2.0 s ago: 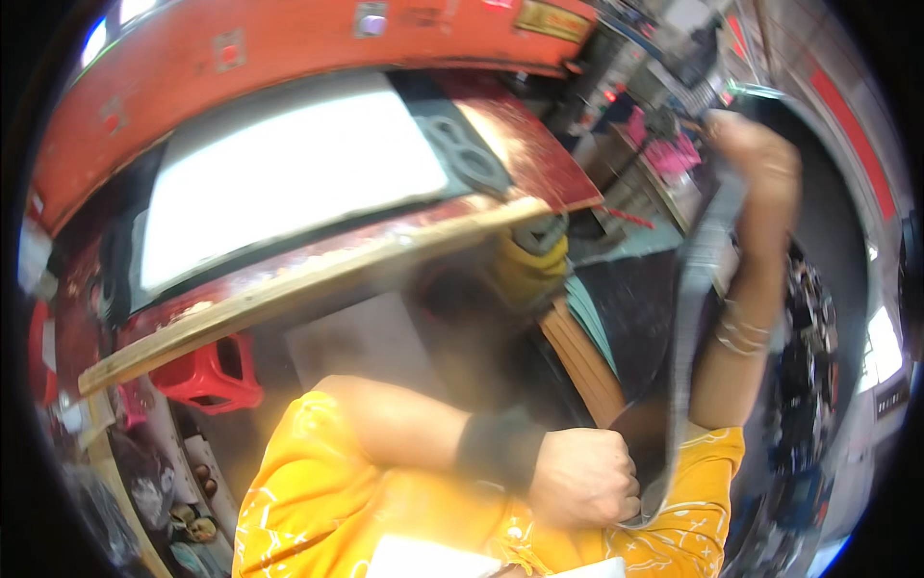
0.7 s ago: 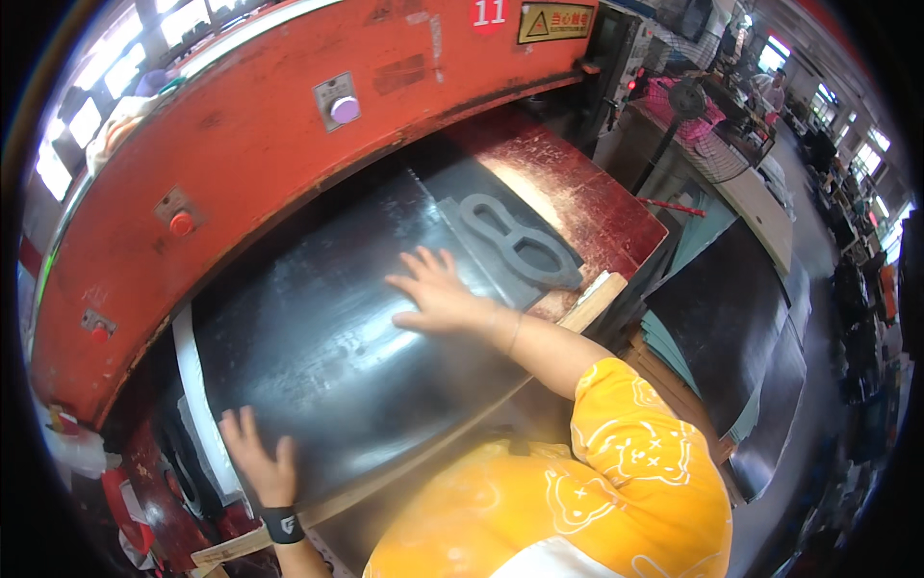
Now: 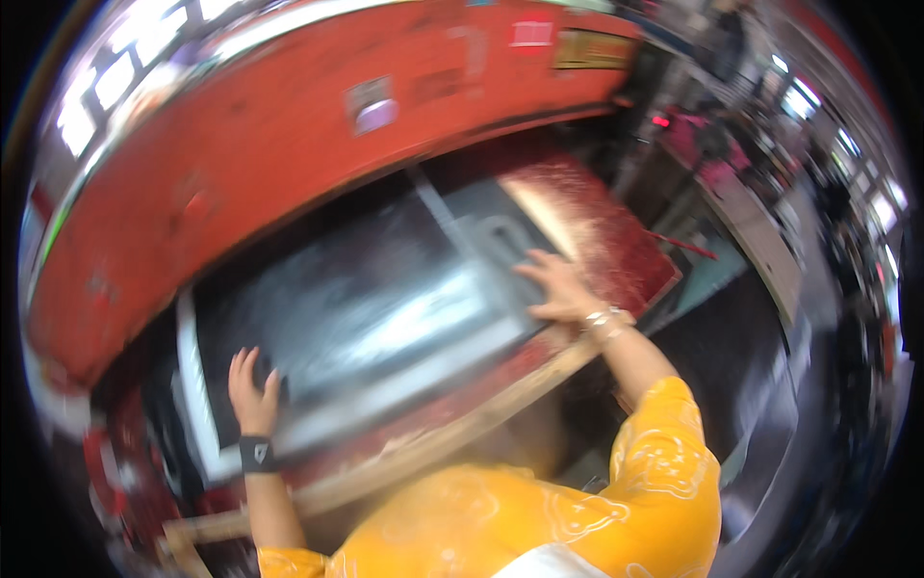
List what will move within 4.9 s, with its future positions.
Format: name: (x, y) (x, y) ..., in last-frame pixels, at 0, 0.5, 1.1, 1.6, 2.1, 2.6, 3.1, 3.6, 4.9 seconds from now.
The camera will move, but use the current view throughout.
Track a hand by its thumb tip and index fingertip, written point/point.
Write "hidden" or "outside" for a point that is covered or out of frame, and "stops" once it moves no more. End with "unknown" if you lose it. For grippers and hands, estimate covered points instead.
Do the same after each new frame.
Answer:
gray sole-shaped cutting die: (514, 263) (299, 342) (229, 348) (229, 348) (229, 348) (224, 342) (219, 335) (215, 329) (247, 267)
glossy black material sheet: (344, 303) (311, 316) stops
red sliding press table with wooden handle rail: (419, 426) (419, 426) (419, 426) (407, 452) (373, 376) (336, 335) (326, 331) (353, 426) (287, 338)
left hand: (272, 378)/(253, 353) (264, 439)/(255, 420) (258, 443)/(248, 437) (247, 436)/(238, 429) (261, 394)/(257, 391) (246, 342)/(243, 344) (248, 349)/(247, 352) (260, 409)/(249, 408) (266, 350)/(262, 351)
right hand: (537, 310)/(520, 268) (304, 376)/(295, 330) (238, 396)/(224, 366) (251, 339)/(244, 304) (417, 86)/(466, 80) (325, 297)/(322, 282) (307, 334)/(305, 314) (225, 363)/(208, 322) (403, 114)/(441, 104)

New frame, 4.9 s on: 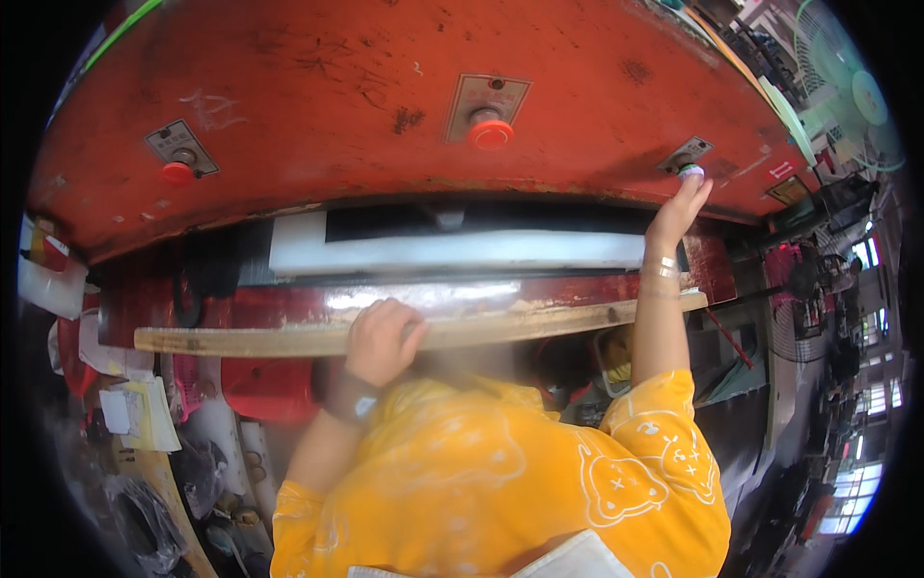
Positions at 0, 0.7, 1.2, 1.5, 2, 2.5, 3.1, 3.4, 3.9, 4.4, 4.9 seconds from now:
gray sole-shaped cutting die: (450, 218) (450, 218) (436, 263) (501, 283) (514, 233) (514, 233) (514, 233) (514, 233) (551, 276) (559, 244) (551, 215)
red sliding press table with wooden handle rail: (448, 315) (448, 322) (460, 443) (460, 443) (465, 396) (484, 293) (506, 290) (512, 337) (546, 407) (546, 407) (531, 289)
left hand: (423, 324)/(415, 322) (420, 320)/(411, 322) (432, 396)/(435, 364) (414, 421)/(417, 388) (436, 405)/(440, 381) (445, 317)/(441, 313) (446, 302)/(441, 304) (455, 344)/(445, 347) (471, 392)/(473, 364) (460, 368)/(461, 344) (481, 314)/(480, 310)
right hand: (690, 172)/(704, 175) (501, 340)/(502, 314) (421, 308)/(421, 245) (499, 334)/(497, 272) (570, 231)/(606, 194) (679, 172)/(701, 173) (532, 317)/(531, 299) (545, 324)/(538, 306) (538, 329)/(536, 270) (543, 292)/(552, 246) (673, 143)/(715, 145)

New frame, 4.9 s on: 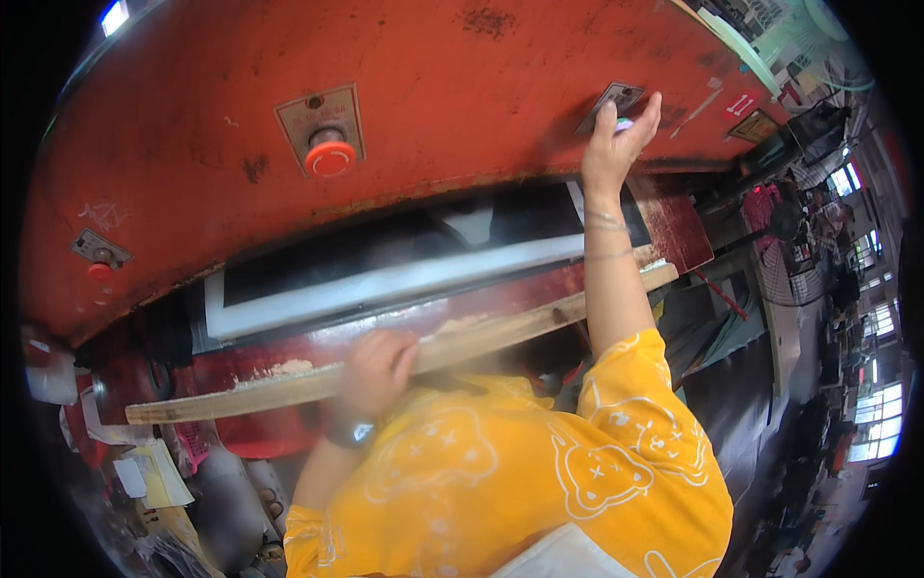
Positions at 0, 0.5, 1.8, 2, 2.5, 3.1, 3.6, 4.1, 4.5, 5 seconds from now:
gray sole-shaped cutting die: (468, 223) hidden (550, 252) (557, 260) hidden hidden (580, 324) (632, 367) (669, 350) (669, 358)
glossy black material sheet: (404, 246) (404, 246) (404, 246) (404, 246) (404, 246) (404, 246) (404, 246) (404, 246) (501, 406) (529, 422)
red sliding press table with wooden handle rail: (433, 329) (431, 297) (486, 436) (486, 426) (473, 375) (469, 341) (480, 387) (499, 457) stops
left hand: (410, 347)/(409, 344) (395, 312)/(387, 320) (424, 427)/(428, 399) (437, 441)/(439, 422) (439, 416)/(437, 413) (427, 406)/(418, 407) (459, 466)/(452, 462) (457, 504)/(453, 473) (439, 515)/(452, 494) (583, 480)/(620, 449)
right hand: (599, 106)/(655, 98) (479, 314)/(476, 294) (543, 307)/(545, 257) (573, 254)/(595, 215) (662, 222)/(704, 205) (528, 389)/(530, 365) (571, 356)/(600, 317) (628, 389)/(629, 346) (656, 391)/(665, 374) (630, 447)/(615, 446)

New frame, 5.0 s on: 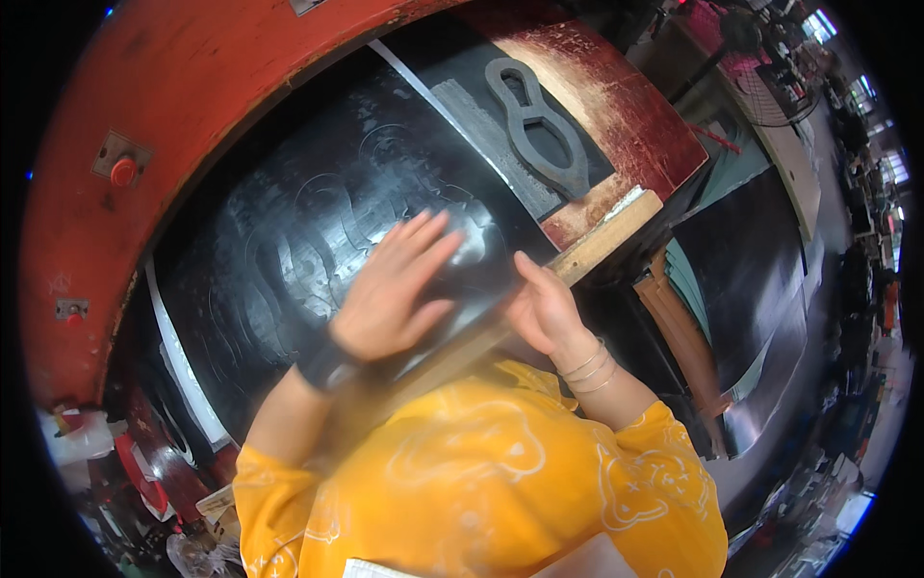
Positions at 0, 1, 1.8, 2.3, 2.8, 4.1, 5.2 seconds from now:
glossy black material sheet: (339, 238) (337, 239) (340, 258) (329, 290) (328, 271) (306, 267) (280, 202)
bunch of black sole-shaped cutouts: (426, 217) (355, 227) (331, 246) (205, 274) (281, 291) (87, 304) (229, 357)
left hand: (437, 303)/(452, 237) (391, 312)/(412, 262) (352, 338)/(376, 292) (225, 345)/(224, 313) (303, 359)/(311, 331) (62, 349)/(51, 319) (194, 363)/(195, 356)
right hand: (519, 252)/(493, 254) (452, 290)/(423, 297) (417, 305)/(390, 304) (367, 369)/(347, 370) (355, 360)/(332, 352) (306, 455)/(307, 442) (269, 334)/(265, 299)

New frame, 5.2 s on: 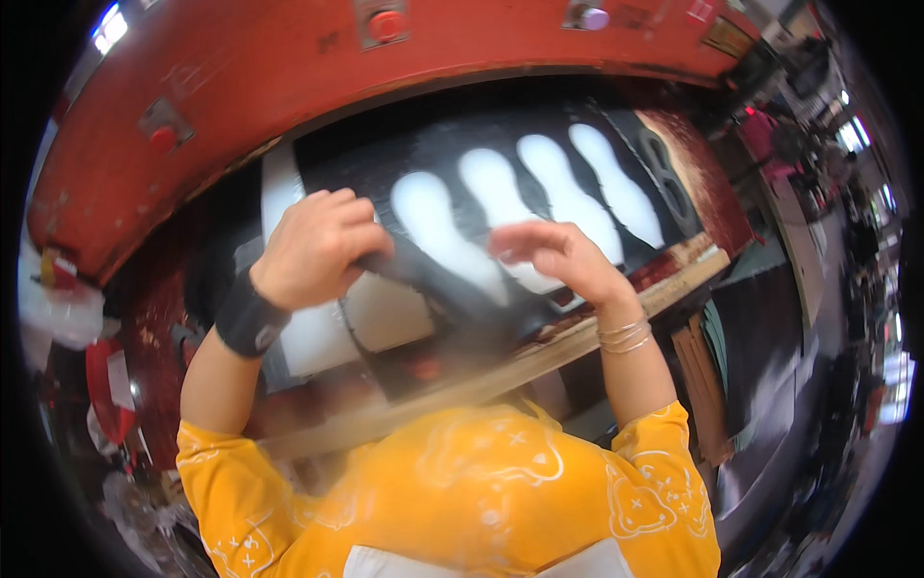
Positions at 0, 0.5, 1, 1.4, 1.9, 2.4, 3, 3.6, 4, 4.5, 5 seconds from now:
gray sole-shaped cutting die: (666, 176) (666, 176) (666, 176) (666, 176) (666, 176) (666, 176) (666, 176) (666, 176) (666, 176) (666, 176) (640, 139)
glossy black material sheet: (476, 224) (476, 224) (476, 224) (476, 224) (476, 224) (476, 224) (476, 224) (462, 162) (445, 173) (453, 181) (435, 166)
bunch of black sole-shaped cutouts: (397, 275) (663, 228) (732, 299) (733, 285) (686, 258) (617, 274) (181, 261) (178, 331) stops
left hand: (357, 263)/(376, 253) (658, 256)/(659, 180) (739, 339)/(721, 333) (737, 293)/(738, 286) (667, 257)/(664, 270) (594, 289)/(582, 298) (160, 274)/(171, 267) (163, 334)/(149, 331) (326, 313)/(298, 290) (336, 363)/(307, 331) (331, 267)/(319, 249)
right hand: (510, 254)/(488, 228) (690, 255)/(685, 237) (761, 309)/(751, 314) (739, 315)/(747, 299) (665, 372)/(655, 374) (717, 239)/(712, 217) (534, 178)/(522, 158) (638, 182)/(644, 165) (655, 179)/(656, 180) (675, 215)/(678, 199) (639, 153)/(638, 120)

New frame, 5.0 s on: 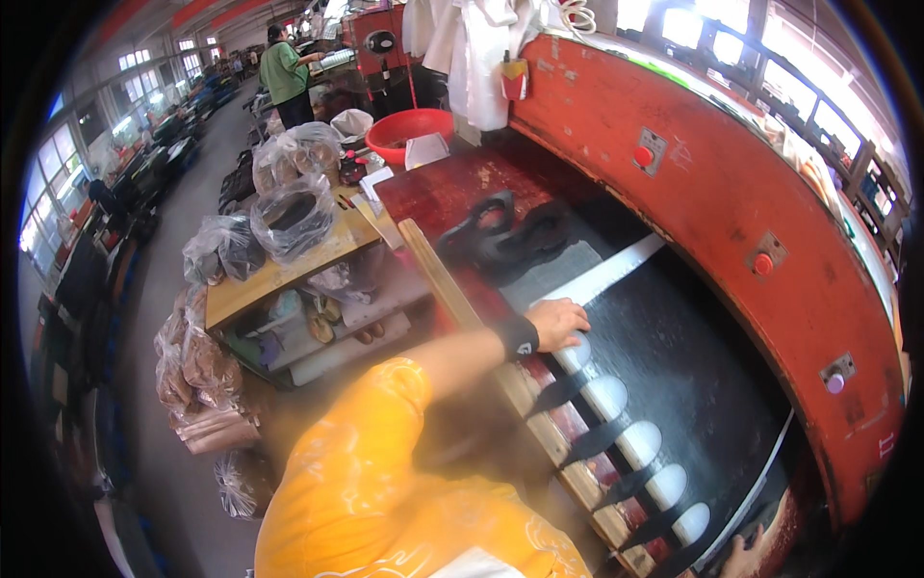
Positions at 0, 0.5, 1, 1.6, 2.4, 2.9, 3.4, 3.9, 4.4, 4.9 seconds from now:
gray sole-shaped cutting die: (751, 532) (699, 387) (676, 352) (645, 312) (661, 295) (661, 295) (661, 295) (661, 295) (681, 333) (685, 325)
red sliding press table with wooden handle rail: (541, 405) (541, 405) (541, 405) (541, 405) (588, 424) (639, 382) (649, 367) (614, 383) (589, 399) (604, 379)
left hand: (576, 344)/(586, 330) (591, 357)/(590, 352) (578, 350)/(579, 344) (583, 339)/(585, 332) (618, 355)/(626, 347) (653, 320)/(657, 313) (651, 317)/(654, 310) (639, 322)/(633, 297) (604, 362)/(617, 313) (621, 353)/(632, 330)
right hand: (738, 539)/(766, 521) (686, 414)/(706, 386) (641, 387)/(663, 358) (607, 333)/(627, 309) (822, 370)/(840, 387) (773, 393)/(780, 397) (688, 404)/(702, 388) (653, 327)/(682, 296) (650, 361)/(670, 329) (708, 348)/(734, 329)

